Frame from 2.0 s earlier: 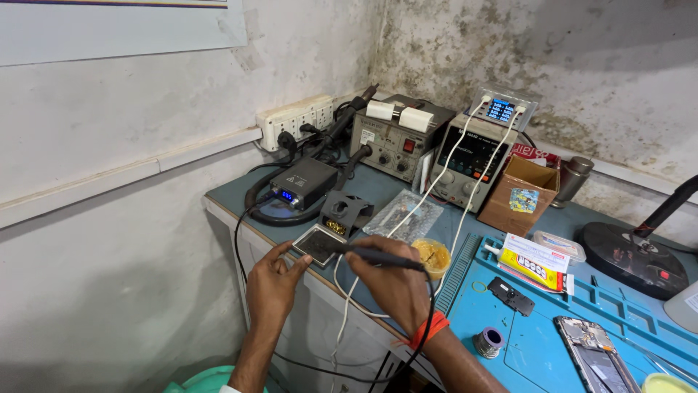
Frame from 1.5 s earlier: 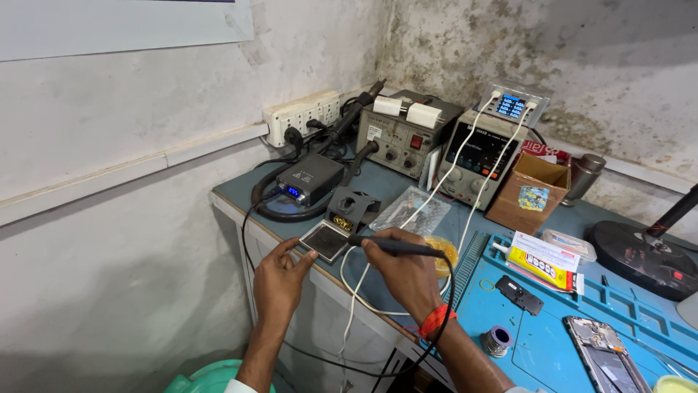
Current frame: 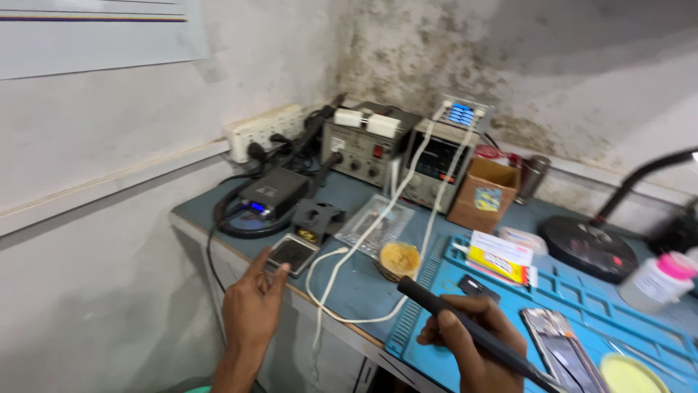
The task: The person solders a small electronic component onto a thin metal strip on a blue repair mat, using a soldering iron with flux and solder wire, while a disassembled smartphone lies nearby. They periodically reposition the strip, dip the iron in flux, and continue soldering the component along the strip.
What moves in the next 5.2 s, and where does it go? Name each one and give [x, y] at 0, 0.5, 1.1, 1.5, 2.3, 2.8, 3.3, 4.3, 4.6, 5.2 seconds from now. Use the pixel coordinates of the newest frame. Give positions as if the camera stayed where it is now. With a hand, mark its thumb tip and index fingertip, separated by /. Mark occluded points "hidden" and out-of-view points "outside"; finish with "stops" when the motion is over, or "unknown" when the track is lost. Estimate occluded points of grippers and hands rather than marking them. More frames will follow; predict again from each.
black soldering iron: [464, 324] outside outside outside outside outside outside outside outside outside
left hand: [284, 270]/[262, 250] [417, 330]/[415, 295] [613, 385]/[594, 317] [567, 362]/[567, 352] [543, 389]/[543, 373] [515, 385]/[513, 373] outside/[548, 390] [558, 379]/[588, 375] outside [534, 392]/[543, 384]
right hand: [442, 314]/[438, 307] outside outside outside outside outside outside outside outside outside

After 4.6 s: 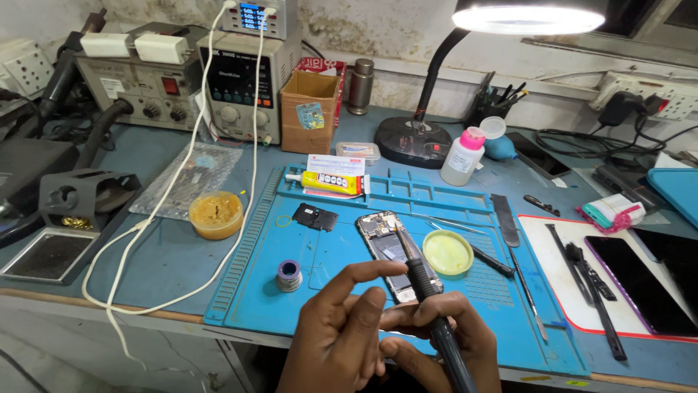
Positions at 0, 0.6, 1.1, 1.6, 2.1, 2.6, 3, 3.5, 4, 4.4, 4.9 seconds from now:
black soldering iron: [434, 311] [457, 307] [479, 292] [465, 289] [449, 303] [450, 318] [503, 315] [500, 369] outside outside [467, 374]
left hand: [379, 290]/[401, 275] [355, 293]/[370, 279] [406, 341]/[411, 320] [399, 327]/[397, 312] [393, 329]/[398, 332] [380, 342]/[381, 337] [328, 342]/[324, 331] [342, 349]/[333, 340] [338, 351]/[330, 352] [339, 354]/[324, 363] [341, 331]/[329, 336]
right hand: [395, 344]/[421, 319] [411, 336]/[444, 307] [433, 311]/[468, 285] [420, 301]/[449, 277] [404, 319]/[436, 294] [401, 336]/[435, 312] [524, 323]/[498, 300] [477, 374]/[494, 339] outside/[483, 392] outside [450, 367]/[462, 341]

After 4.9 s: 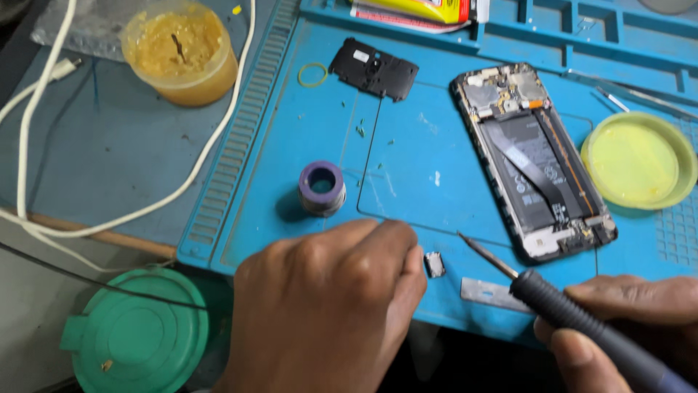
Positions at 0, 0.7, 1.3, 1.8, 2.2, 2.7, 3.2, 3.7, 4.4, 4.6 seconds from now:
black soldering iron: [594, 336] [600, 320] [600, 328] [593, 326] [591, 326] [591, 330] [637, 305] [644, 301] [646, 305] [655, 298]
small rectangular electronic component: [434, 264] [434, 264] [434, 264] [434, 264] [434, 264] [436, 261] [438, 258] [441, 267] [444, 280] [441, 279]
left hand: [409, 259]/[390, 267] [420, 264]/[395, 266] [421, 270]/[389, 268] [419, 270]/[390, 274] [405, 262]/[384, 279] [421, 277]/[401, 286] [408, 301]/[410, 298] [411, 278]/[406, 281] [427, 303]/[422, 282] [417, 289]/[408, 282]
right hand: [566, 319]/[595, 287] [558, 309]/[580, 283] [549, 311]/[567, 289] [545, 313]/[567, 295] [541, 313]/[565, 295] [540, 314]/[562, 293] [600, 297]/[619, 268] [618, 301]/[636, 269] [620, 304]/[638, 270] [630, 301]/[642, 261]

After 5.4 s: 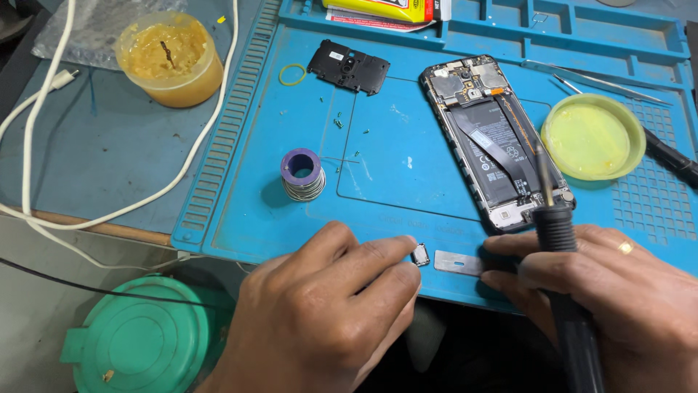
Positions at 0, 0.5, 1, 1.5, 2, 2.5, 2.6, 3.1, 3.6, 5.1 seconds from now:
black soldering iron: [567, 295] [556, 283] [531, 284] [547, 280] [552, 270] [514, 251] [519, 251] [511, 266] [500, 262] [629, 284]
thin metal strip: [478, 266] [481, 258] [474, 253] [484, 248] [490, 252] [465, 255] [465, 256] [441, 254] [439, 252] [458, 249]
small rectangular electronic component: [420, 254] [420, 254] [422, 253] [428, 248] [429, 247] [428, 243] [430, 242] hidden hidden hidden
left hand: [405, 298]/[403, 279] [402, 304]/[397, 289] [406, 301]/[402, 289] [408, 299]/[405, 287] [409, 302]/[406, 287] [409, 306]/[401, 290] [408, 307]/[402, 289] [409, 302]/[407, 284] [406, 300]/[405, 283] [413, 264]/[407, 256]
right hand: [496, 283]/[523, 273] [512, 291]/[511, 272] [526, 298]/[500, 261] [527, 303]/[513, 261] [515, 294]/[520, 245] [493, 279]/[485, 238] [490, 280]/[491, 236] [473, 280]/[489, 248] [475, 288]/[461, 241] [496, 294]/[557, 276]

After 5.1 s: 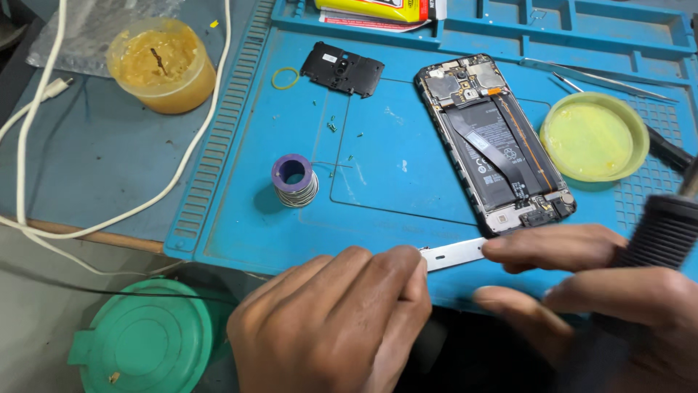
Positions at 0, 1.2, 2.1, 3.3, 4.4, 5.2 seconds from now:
black soldering iron: [633, 289] [607, 261] [566, 341] [572, 378] [561, 379] [548, 378]
thin metal strip: [455, 254] [454, 255] [470, 260] [471, 270] stops
left hand: [410, 269]/[403, 261] [416, 269]/[413, 254] [411, 286]/[403, 283] [413, 293]/[400, 293] [418, 301]/[403, 301] [417, 298]/[400, 299]
right hand: [496, 298]/[558, 281] [483, 276]/[557, 254] [562, 351]/[556, 298] [568, 369]/[556, 339] [594, 383]/[574, 349] outside/[562, 360]

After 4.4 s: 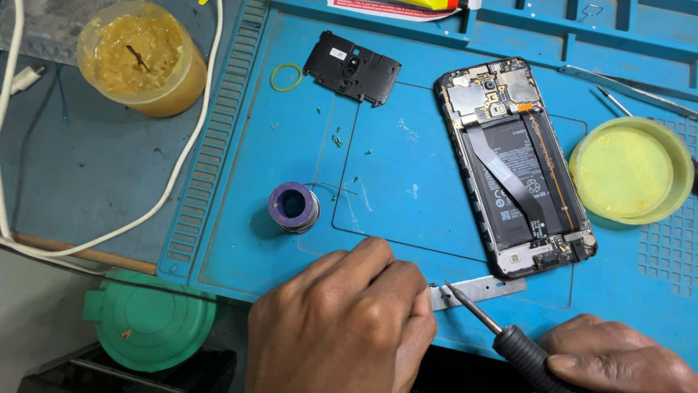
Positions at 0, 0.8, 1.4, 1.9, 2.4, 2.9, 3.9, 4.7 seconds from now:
black soldering iron: [548, 377] [536, 376] [530, 376] [526, 377] [534, 376] [545, 376] [621, 355] [520, 340]
thin metal strip: [478, 289] [478, 289] [479, 290] [479, 291] [478, 290] [477, 291] [472, 298] [452, 304]
left hand: [418, 313]/[402, 313] [417, 311]/[400, 312] [420, 313]/[408, 312] [416, 310]/[406, 312] [415, 314]/[406, 313] [412, 317]/[410, 306] [406, 325]/[409, 302] [405, 294]/[396, 287]
right hand: [579, 383]/[565, 353] [560, 392]/[552, 362] [553, 391]/[544, 364] [543, 385]/[526, 361] [559, 385]/[541, 363] [557, 389]/[566, 364] [580, 325]/[552, 338] [450, 317]/[480, 299]

